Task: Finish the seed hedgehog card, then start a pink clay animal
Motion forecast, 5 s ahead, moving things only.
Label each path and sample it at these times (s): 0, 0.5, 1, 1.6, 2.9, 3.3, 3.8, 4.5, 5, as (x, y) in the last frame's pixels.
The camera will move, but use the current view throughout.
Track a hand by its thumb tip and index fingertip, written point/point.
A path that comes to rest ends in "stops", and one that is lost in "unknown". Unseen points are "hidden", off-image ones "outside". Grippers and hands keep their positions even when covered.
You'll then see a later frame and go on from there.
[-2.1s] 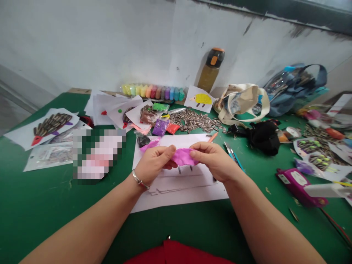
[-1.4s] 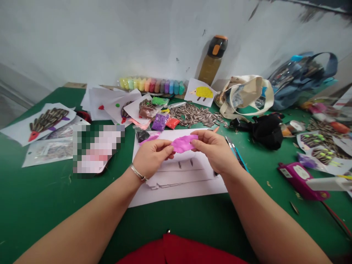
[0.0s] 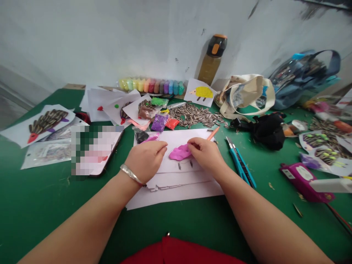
left hand: (165, 148)/(167, 145) (174, 159)/(175, 160) (174, 161)/(174, 161) stops
right hand: (191, 146)/(187, 146) (189, 146)/(185, 147) (199, 145)/(192, 143) (199, 147)/(189, 142) (198, 151)/(189, 149) (198, 151)/(190, 151) (197, 159)/(185, 154) (193, 167)/(185, 162) (205, 161)/(191, 154)

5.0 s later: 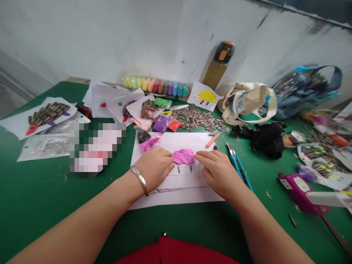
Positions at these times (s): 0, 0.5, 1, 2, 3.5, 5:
right hand: (205, 166)/(192, 158) (201, 168)/(191, 161) (206, 165)/(192, 156) (206, 164)/(193, 152) (203, 173)/(192, 163) (199, 175)/(184, 165)

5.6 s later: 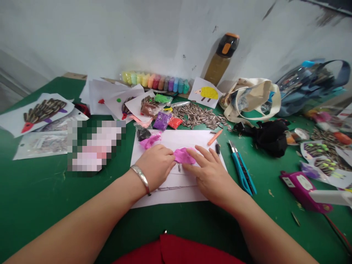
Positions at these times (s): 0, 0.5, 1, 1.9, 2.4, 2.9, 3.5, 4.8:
right hand: (201, 173)/(182, 166) (202, 173)/(182, 164) (203, 174)/(184, 165) (200, 173)/(180, 163) (204, 167)/(186, 153) (206, 165)/(189, 154) (207, 165)/(190, 155) (203, 162)/(187, 151)

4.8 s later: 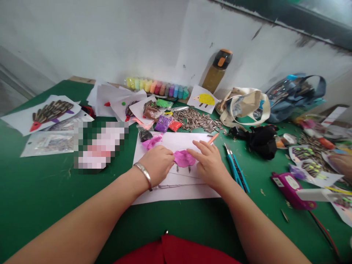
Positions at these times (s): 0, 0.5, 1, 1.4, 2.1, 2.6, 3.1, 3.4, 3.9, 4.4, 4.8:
right hand: (201, 162)/(186, 152) (198, 162)/(184, 151) (194, 161)/(180, 153) (194, 161)/(181, 151) (194, 160)/(179, 152) (194, 159)/(180, 149) (205, 160)/(189, 151) (201, 162)/(186, 153) (198, 160)/(184, 150) (203, 157)/(189, 147) (199, 158)/(185, 151)

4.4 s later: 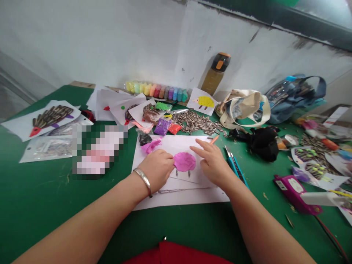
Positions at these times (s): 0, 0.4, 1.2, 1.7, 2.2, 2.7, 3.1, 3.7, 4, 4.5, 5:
right hand: (203, 160)/(189, 150) (199, 162)/(185, 154) (201, 163)/(189, 158) (203, 164)/(190, 158) (202, 163)/(190, 157) (201, 164)/(189, 156) (199, 169)/(186, 160) (199, 166)/(184, 157) (198, 166)/(184, 157) (181, 167)/(177, 160) (174, 168)/(173, 160)

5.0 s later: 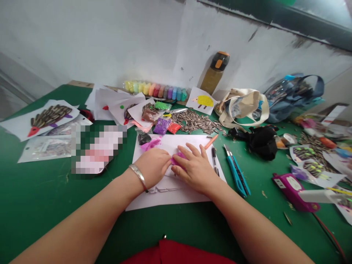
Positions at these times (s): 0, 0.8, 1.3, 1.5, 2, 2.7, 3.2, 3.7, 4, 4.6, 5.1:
left hand: (170, 161)/(169, 166) (165, 159)/(166, 164) (164, 159)/(166, 164) (164, 159)/(166, 163) (164, 158)/(166, 162) (164, 171)/(169, 157) (166, 172)/(168, 159) (169, 174)/(171, 153) stops
right hand: (173, 167)/(173, 159) (171, 171)/(170, 160) (169, 174)/(168, 159) (169, 174)/(168, 158) (170, 173)/(169, 158) (184, 174)/(181, 150) (192, 167)/(191, 146) (177, 183)/(175, 158) (176, 189)/(174, 160) stops

